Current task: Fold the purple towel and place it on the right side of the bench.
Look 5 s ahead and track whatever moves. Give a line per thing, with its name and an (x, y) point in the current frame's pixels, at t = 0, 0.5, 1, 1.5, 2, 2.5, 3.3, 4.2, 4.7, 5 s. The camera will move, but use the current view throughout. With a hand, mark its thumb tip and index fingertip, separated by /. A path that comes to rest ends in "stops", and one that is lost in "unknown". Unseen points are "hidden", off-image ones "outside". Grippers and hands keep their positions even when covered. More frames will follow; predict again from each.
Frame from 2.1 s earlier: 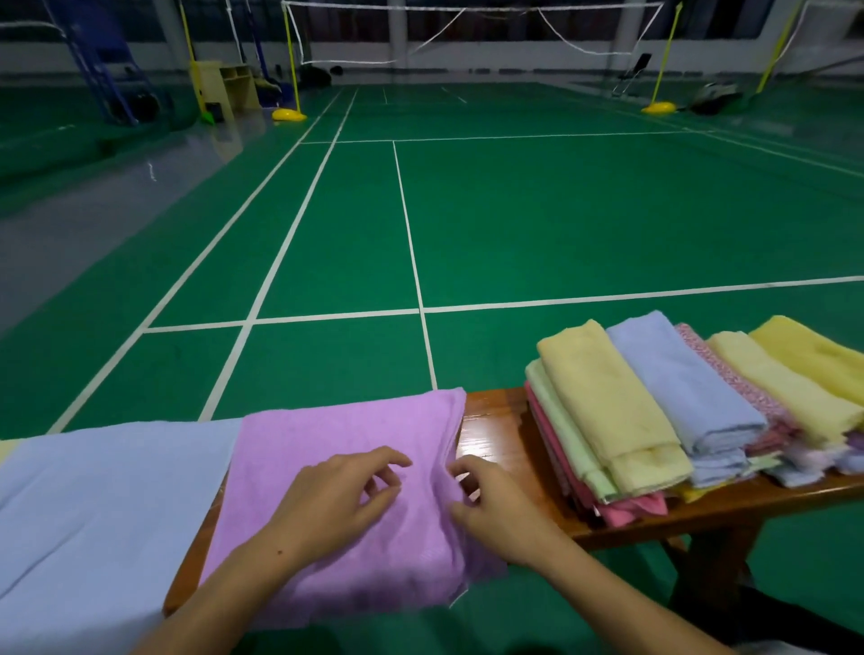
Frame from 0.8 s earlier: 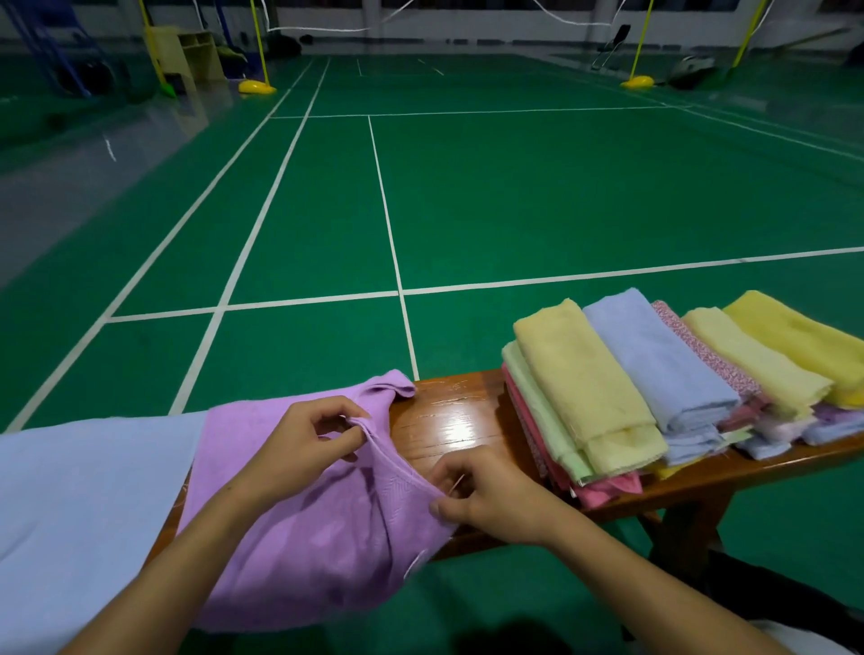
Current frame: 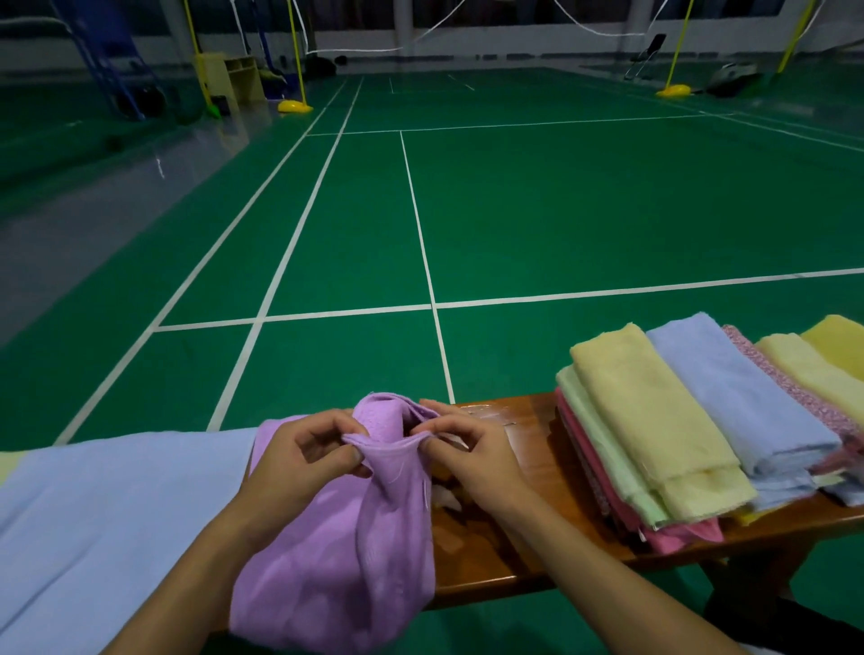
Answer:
purple towel: (344, 529) (354, 511) (402, 422) (419, 458) (414, 508) (415, 526) (416, 540) (417, 505) (415, 477) (414, 472)
left hand: (361, 452)/(366, 450) (345, 415)/(323, 426) (299, 283)/(270, 245) (262, 293)/(259, 273) (342, 377)/(333, 380) (347, 391)/(345, 368) (378, 549)/(382, 520) (372, 601)/(366, 556) (371, 551)/(363, 540) (358, 531)/(358, 523)
right hand: (426, 443)/(417, 434) (454, 407)/(446, 398) (483, 280)/(479, 251) (514, 284)/(526, 258) (462, 365)/(467, 353) (448, 396)/(440, 369) (468, 530)/(461, 506) (465, 586)/(466, 540) (460, 525)/(461, 505) (467, 512)/(473, 506)

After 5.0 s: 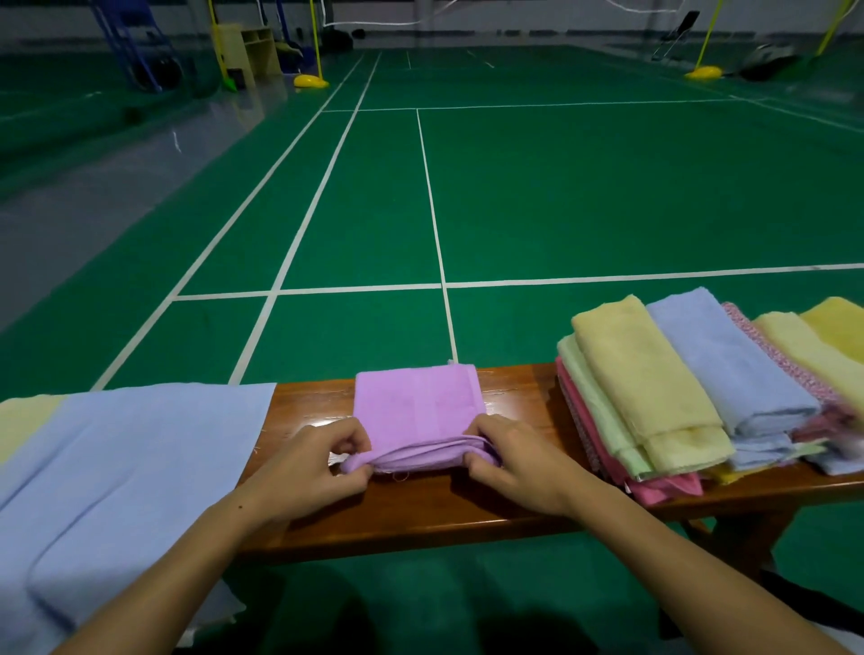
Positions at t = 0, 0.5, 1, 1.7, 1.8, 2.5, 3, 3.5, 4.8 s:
purple towel: (420, 421) (431, 490) (428, 466) (431, 442) (432, 440) (417, 439) (410, 441) (414, 439) (416, 447)
left hand: (368, 469)/(368, 464) (384, 474)/(374, 471) (379, 412)/(391, 404) (380, 383)/(368, 396) (377, 382)/(366, 395) (355, 388)/(341, 388) (389, 440)/(390, 393) (373, 483)/(373, 444) (364, 414)/(359, 428)
right hand: (466, 456)/(473, 453) (469, 464)/(482, 478) (483, 414)/(482, 411) (479, 382)/(488, 388) (479, 378)/(489, 383) (471, 377)/(494, 384) (424, 436)/(429, 392) (441, 481)/(442, 448) (466, 414)/(475, 423)

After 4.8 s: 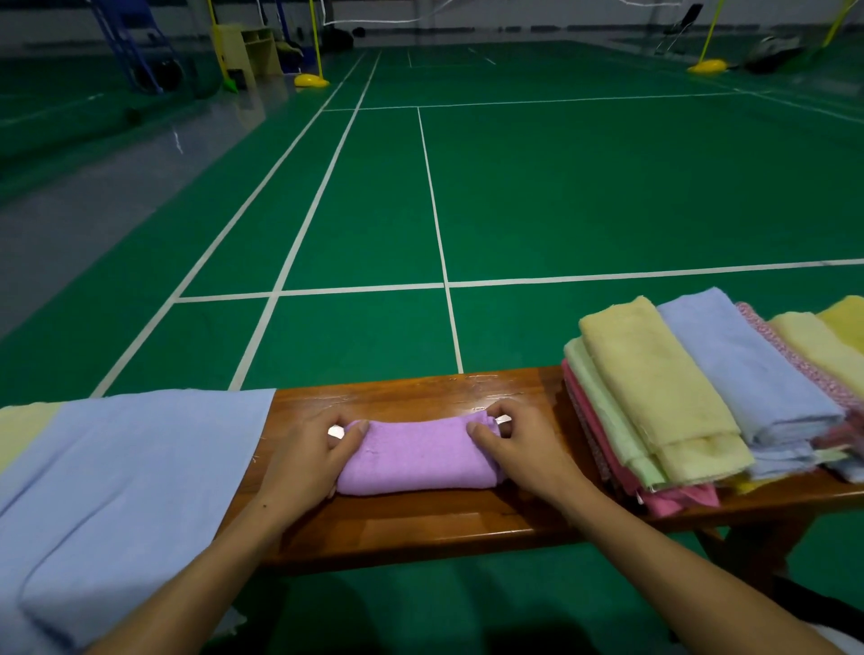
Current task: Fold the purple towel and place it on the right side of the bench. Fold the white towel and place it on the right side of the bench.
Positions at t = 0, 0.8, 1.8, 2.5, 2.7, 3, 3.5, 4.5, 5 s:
purple towel: (419, 456) (409, 459) (420, 460) (498, 451) (615, 446) (814, 392) (799, 353) (806, 350) (806, 350)
left hand: (365, 422)/(359, 437) (397, 449)/(394, 411) (396, 443)/(374, 421) (462, 397)/(439, 376) (567, 379)/(535, 355) (768, 309)/(711, 297) (801, 361)/(754, 319) (590, 331)/(580, 314) (140, 481)/(135, 468)
right hand: (470, 421)/(480, 431) (426, 454)/(430, 410) (414, 476)/(429, 408) (543, 472)/(529, 418) (669, 476)/(666, 419) outside (817, 372)/(800, 362) (669, 343)/(655, 316) (248, 455)/(257, 437)

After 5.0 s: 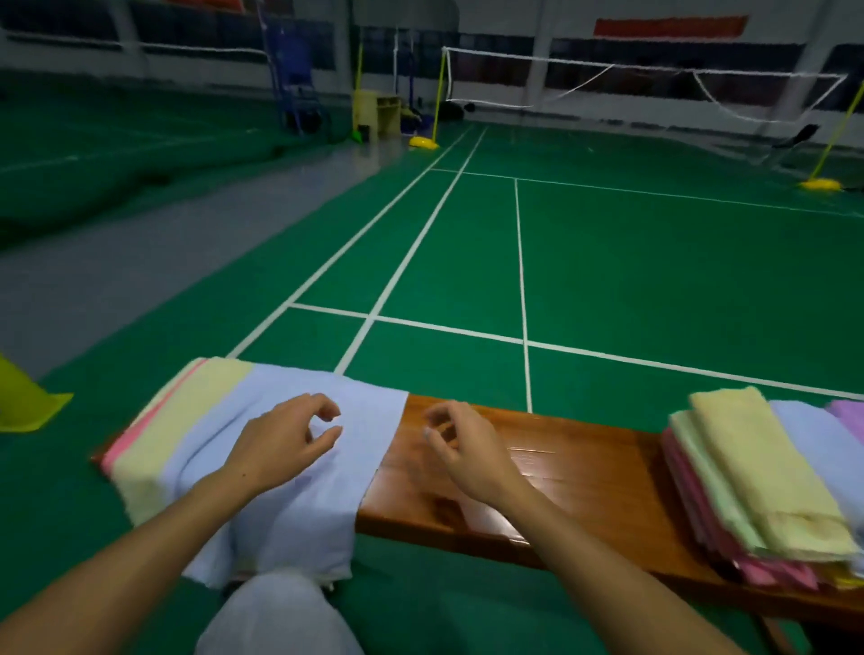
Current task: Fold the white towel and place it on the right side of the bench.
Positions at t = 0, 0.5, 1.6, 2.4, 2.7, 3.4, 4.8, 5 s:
pale bluish-white towel: (294, 473) (288, 461) (540, 497) (528, 486) (535, 486) (563, 433) (508, 469) (498, 487)
left hand: (340, 428)/(336, 418) (241, 429)/(218, 409) (441, 468)/(467, 463) (449, 418)/(454, 397) (446, 400)/(446, 382) (455, 308)/(445, 282) (426, 364)/(413, 370) (425, 370)/(416, 375)
right hand: (424, 429)/(426, 418) (356, 443)/(362, 448) (631, 524)/(615, 494) (608, 473)/(599, 450) (620, 453)/(614, 433) (669, 352)/(699, 317) (595, 392)/(605, 398) (578, 400)/(580, 414)

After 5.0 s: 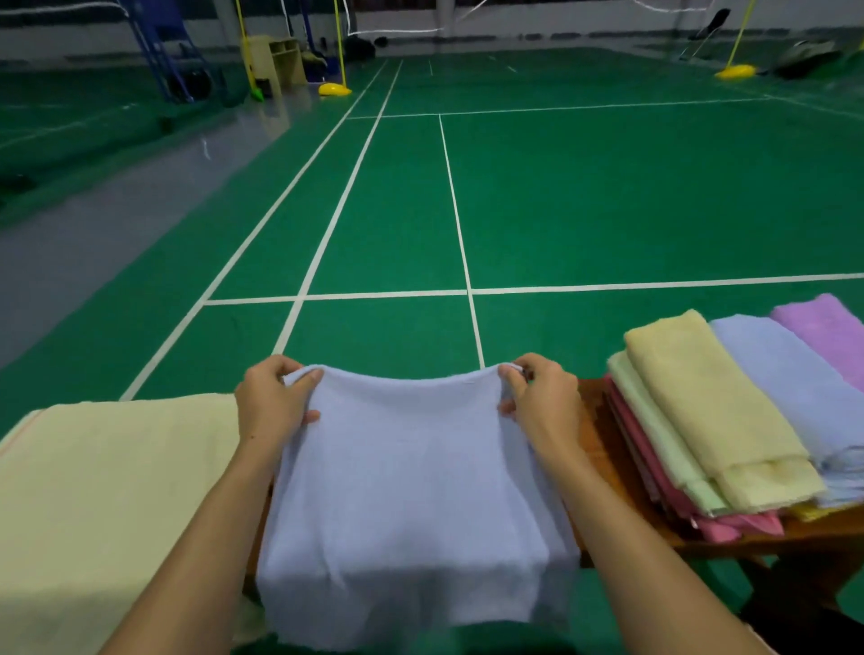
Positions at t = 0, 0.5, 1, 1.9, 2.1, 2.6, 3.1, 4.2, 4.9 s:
pale bluish-white towel: (416, 502) (420, 488) (430, 494) (419, 498) (414, 501) (422, 504) (420, 501) (485, 401) (505, 499)
left hand: (317, 369)/(307, 378) (330, 394)/(328, 367) (419, 460)/(424, 437) (494, 466)/(520, 473) (474, 448)/(502, 454) (460, 435)/(477, 436) (446, 426)/(460, 424) (417, 252)/(381, 224) (422, 286)/(396, 292)
right hand: (505, 366)/(510, 381) (527, 390)/(534, 368) (550, 476)/(582, 501) (540, 503)/(512, 474) (534, 530)/(529, 506) (525, 472)/(529, 478) (485, 427)/(484, 426) (564, 271)/(569, 223) (570, 279)/(595, 294)

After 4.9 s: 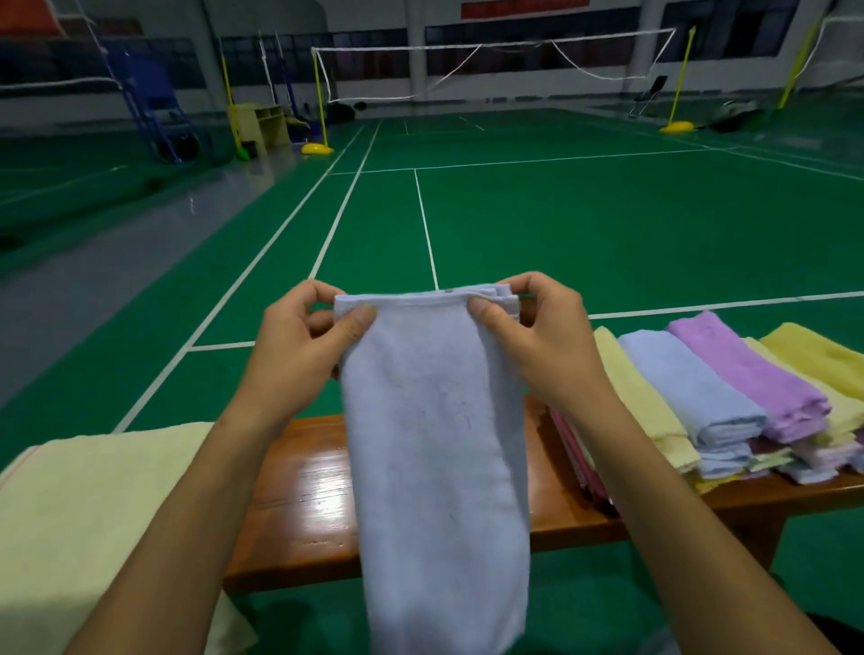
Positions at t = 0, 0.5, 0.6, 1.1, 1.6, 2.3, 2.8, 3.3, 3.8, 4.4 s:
pale bluish-white towel: (435, 466) (422, 485) (421, 482) (420, 492) (418, 492) (418, 455) (423, 469) (418, 481) (420, 469) (416, 463)
left hand: (368, 309)/(351, 316) (370, 376)/(360, 385) (373, 384)/(365, 387) (378, 420)/(378, 396) (383, 522)/(382, 506) (391, 506)/(380, 495) (383, 493)/(375, 492) (378, 461)/(382, 448) (376, 425)/(370, 424) (368, 423)/(362, 419)
right hand: (474, 300)/(494, 311) (436, 375)/(445, 379) (436, 381)/(442, 382) (453, 406)/(459, 384) (439, 505)/(438, 487) (459, 496)/(458, 479) (472, 497)/(472, 492) (445, 464)/(443, 457) (461, 426)/(461, 434) (461, 403)/(472, 405)

